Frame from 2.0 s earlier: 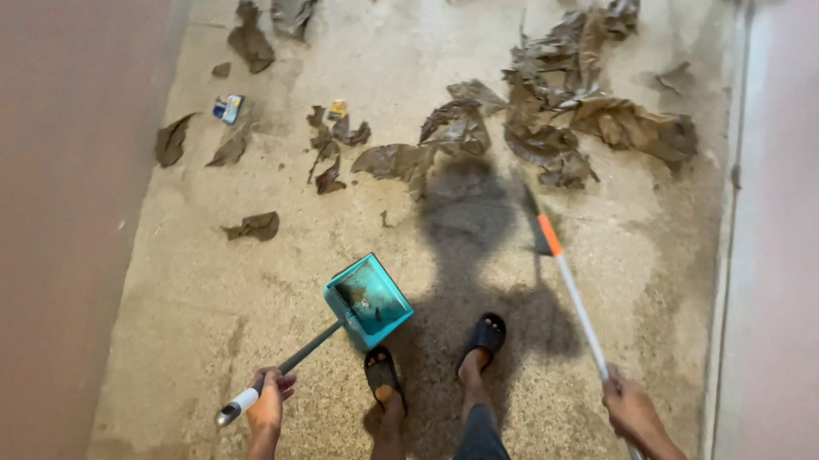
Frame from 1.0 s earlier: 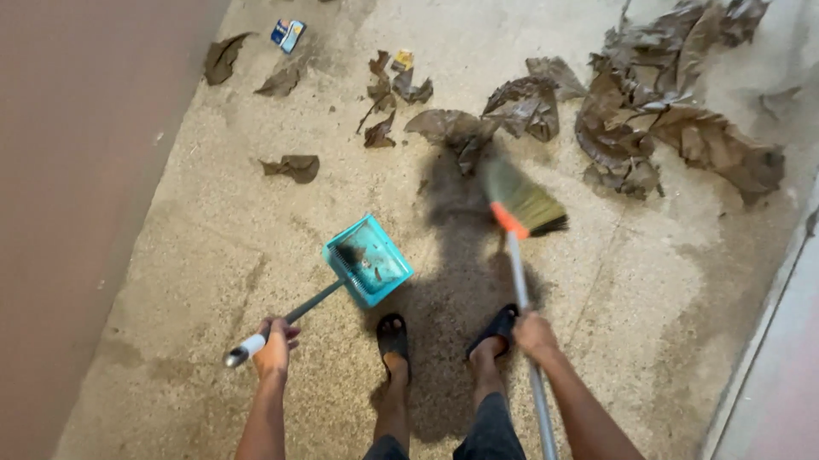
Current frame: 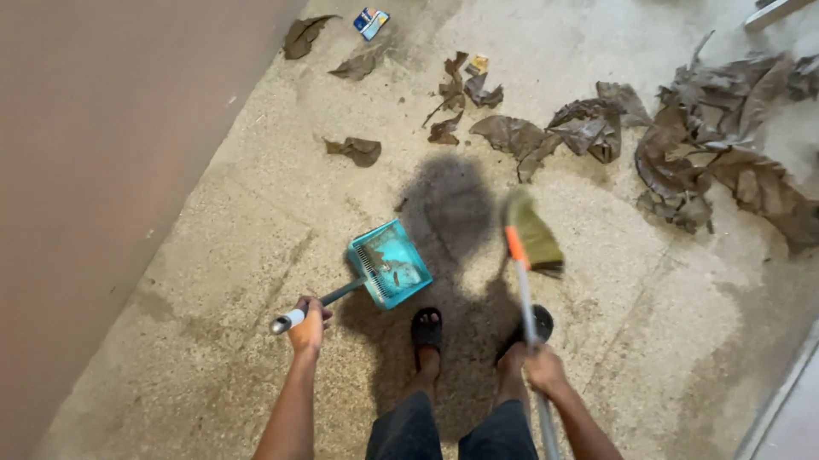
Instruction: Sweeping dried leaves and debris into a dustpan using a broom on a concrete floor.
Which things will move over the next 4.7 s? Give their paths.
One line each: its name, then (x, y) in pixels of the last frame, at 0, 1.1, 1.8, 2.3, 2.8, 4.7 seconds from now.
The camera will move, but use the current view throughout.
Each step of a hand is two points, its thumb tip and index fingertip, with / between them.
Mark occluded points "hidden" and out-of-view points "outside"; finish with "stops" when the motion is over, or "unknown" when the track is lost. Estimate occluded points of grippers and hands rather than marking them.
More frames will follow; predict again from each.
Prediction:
broom with orange collar and grey handle: (516, 245) (377, 264) (354, 297) (420, 233) (337, 208) hidden
teal long-handled dustpan: (388, 264) (358, 283) (351, 290) (347, 283) (317, 267) (244, 219)
left hand: (315, 301)/(321, 304) (289, 346)/(294, 347) (287, 358)/(289, 357) (283, 355)/(287, 353) (259, 356)/(258, 353) (199, 307)/(212, 309)
right hand: (529, 356)/(528, 348) (494, 358)/(485, 352) (461, 375)/(459, 384) (484, 331)/(484, 336) (474, 292)/(462, 272) unknown

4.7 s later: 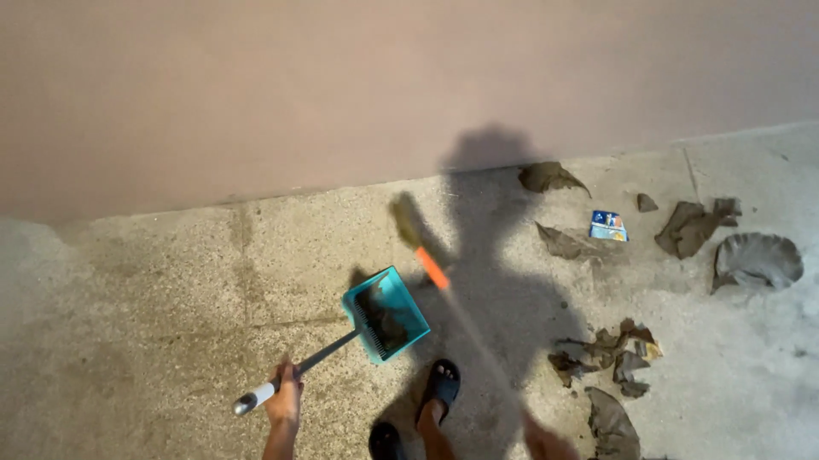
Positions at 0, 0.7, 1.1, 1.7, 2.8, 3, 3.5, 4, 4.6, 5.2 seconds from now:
broom with orange collar and grey handle: hidden (399, 303) (474, 206) (405, 302) (386, 226) (422, 228) (430, 240) (438, 256) (358, 298) (430, 284)
teal long-handled dustpan: (384, 316) (378, 300) (379, 290) (366, 300) (310, 311) (321, 298) (345, 283) (349, 288) (348, 298) (338, 309)
left hand: (287, 358)/(293, 365) (289, 335)/(288, 339) (296, 351)/(293, 346) (293, 346)/(292, 349) (226, 363)/(235, 377) (229, 352)/(238, 367) (254, 323)/(257, 330) (261, 342)/(261, 348) (271, 340)/(271, 350) (263, 358)/(265, 366)

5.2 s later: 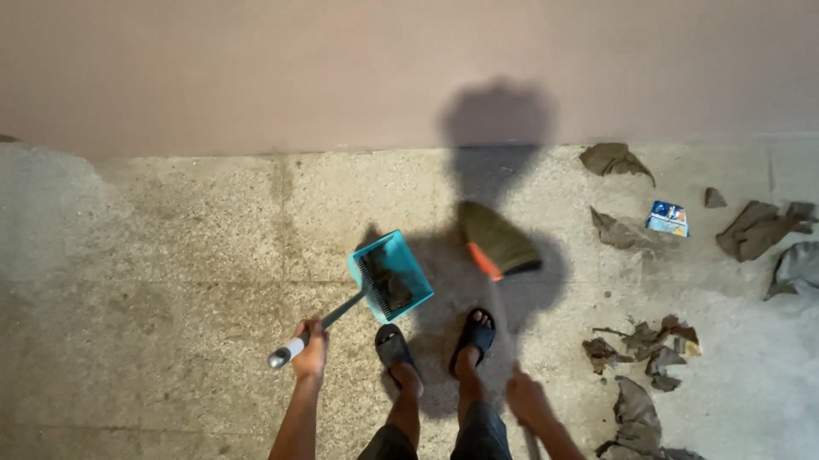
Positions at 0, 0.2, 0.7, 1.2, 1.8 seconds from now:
broom with orange collar and grey handle: (485, 262) (417, 280) (483, 264) (382, 307) (449, 308)
teal long-handled dustpan: (390, 277) (383, 283) (365, 297) (371, 309) (371, 348)
left hand: (315, 319)/(317, 327) (315, 321)/(316, 324) (292, 328)/(292, 329) (293, 338)/(291, 338) (294, 382)/(300, 392)
right hand: (510, 383)/(513, 368) (473, 403)/(466, 402) (509, 421)/(520, 396) outside/(448, 448) (463, 432)/(463, 418)

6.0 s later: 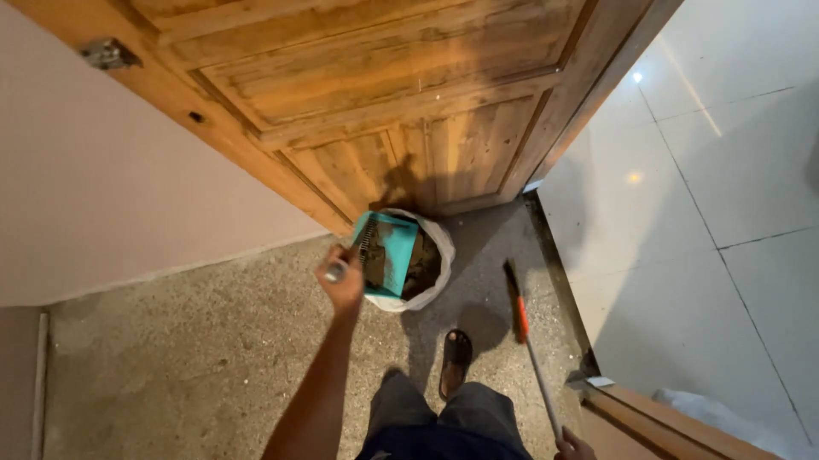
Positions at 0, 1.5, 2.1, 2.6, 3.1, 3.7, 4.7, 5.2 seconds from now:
broom with orange collar and grey handle: (522, 317) (511, 307) (497, 303) (496, 300) (497, 296) (495, 296) (521, 321) (478, 451)
teal long-handled dustpan: (384, 253) (379, 223) (381, 222) (383, 225) (377, 209) (377, 207) (417, 234) (443, 330)
left hand: (326, 258)/(331, 264) (435, 326)/(418, 321) (449, 332)/(447, 331) (440, 328)/(434, 328) (429, 324)/(426, 321) (414, 328)/(411, 330) (325, 381)/(330, 376) unknown
right hand: (558, 434)/(563, 426) (562, 419)/(560, 407) (555, 398)/(553, 395) (553, 390)/(550, 389) (554, 392)/(559, 384) (549, 394)/(554, 384) (512, 440)/(516, 431) outside

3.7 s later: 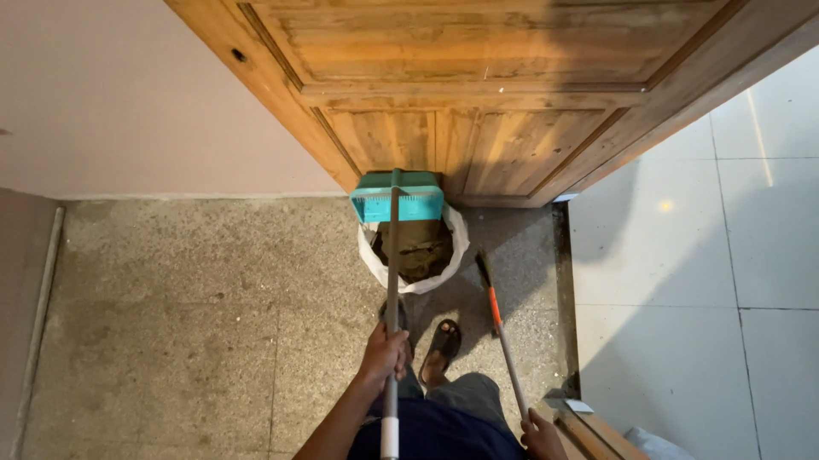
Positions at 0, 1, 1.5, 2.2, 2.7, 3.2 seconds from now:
broom with orange collar and grey handle: (494, 308) (513, 341) (439, 447) outside outside outside
teal long-handled dustpan: (397, 198) (432, 229) (434, 330) outside outside outside
left hand: (405, 330)/(402, 331) (307, 355)/(313, 349) unknown
right hand: (522, 418)/(529, 408) (475, 453)/(480, 444) outside outside outside outside

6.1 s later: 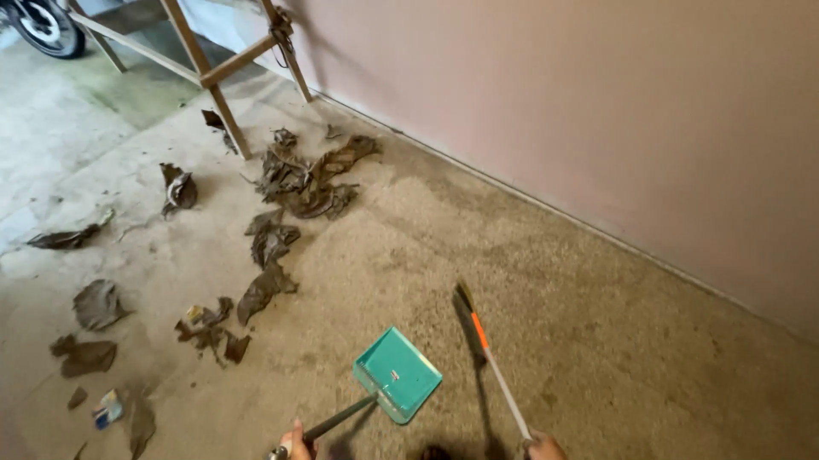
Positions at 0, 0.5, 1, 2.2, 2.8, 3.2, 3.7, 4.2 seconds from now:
broom with orange collar and grey handle: hidden (442, 214) (458, 157) (485, 159) (427, 171) (454, 163) (475, 154) (407, 172)
teal long-handled dustpan: hidden (386, 251) (395, 181) (409, 151) (409, 148) (414, 151) (408, 157) (394, 157)

